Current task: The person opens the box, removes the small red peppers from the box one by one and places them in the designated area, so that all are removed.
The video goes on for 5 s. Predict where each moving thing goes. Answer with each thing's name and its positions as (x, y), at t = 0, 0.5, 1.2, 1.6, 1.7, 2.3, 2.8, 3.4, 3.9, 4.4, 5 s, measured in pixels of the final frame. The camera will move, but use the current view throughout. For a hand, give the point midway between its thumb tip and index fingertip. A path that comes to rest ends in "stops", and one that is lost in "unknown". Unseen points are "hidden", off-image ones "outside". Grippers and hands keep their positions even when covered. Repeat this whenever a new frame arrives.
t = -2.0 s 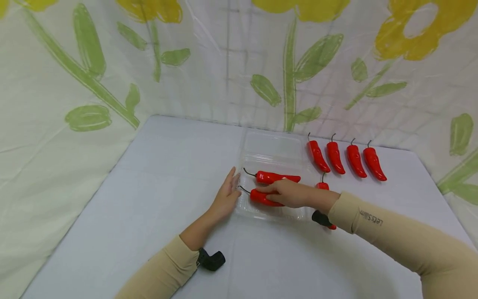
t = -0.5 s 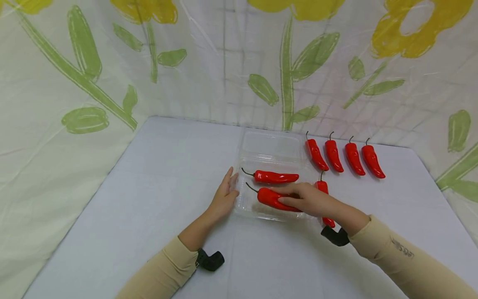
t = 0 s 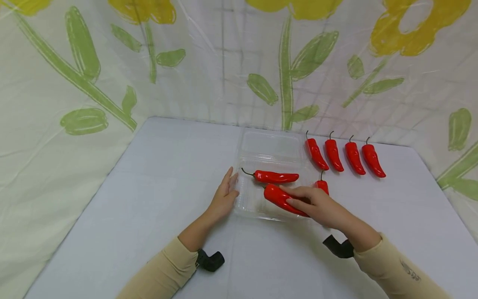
red chili pepper: (285, 201) (294, 199) (320, 198) (340, 198) (344, 198) (359, 196) (358, 199) (351, 201) (351, 204) (348, 204) (347, 204)
right hand: (281, 197) (293, 196) (320, 193) (339, 190) (343, 189) (357, 187) (357, 191) (350, 195) stops

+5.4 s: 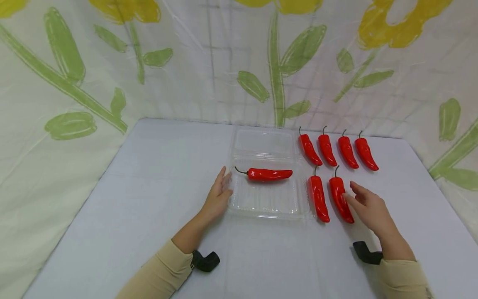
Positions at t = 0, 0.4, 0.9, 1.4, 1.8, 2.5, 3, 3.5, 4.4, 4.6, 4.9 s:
red chili pepper: (269, 174) (269, 174) (269, 174) (269, 174) (269, 174) (269, 174) (267, 175) (267, 177) (265, 181) stops
right hand: (343, 187) (355, 176) (338, 176) (314, 183) (288, 192) (267, 191) (265, 183) (262, 179) (256, 182) stops

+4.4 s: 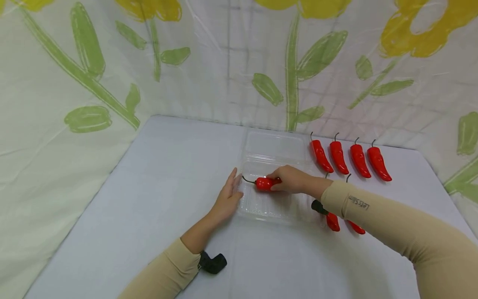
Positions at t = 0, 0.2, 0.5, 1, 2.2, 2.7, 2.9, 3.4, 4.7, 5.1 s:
red chili pepper: (275, 184) (274, 185) (274, 186) (274, 187) (281, 184) (294, 182) (302, 182) (319, 190) (376, 197) (385, 197)
right hand: (266, 185) (266, 185) (263, 186) (259, 185) (270, 181) (285, 177) (292, 178) (314, 183) (377, 185) (385, 185)

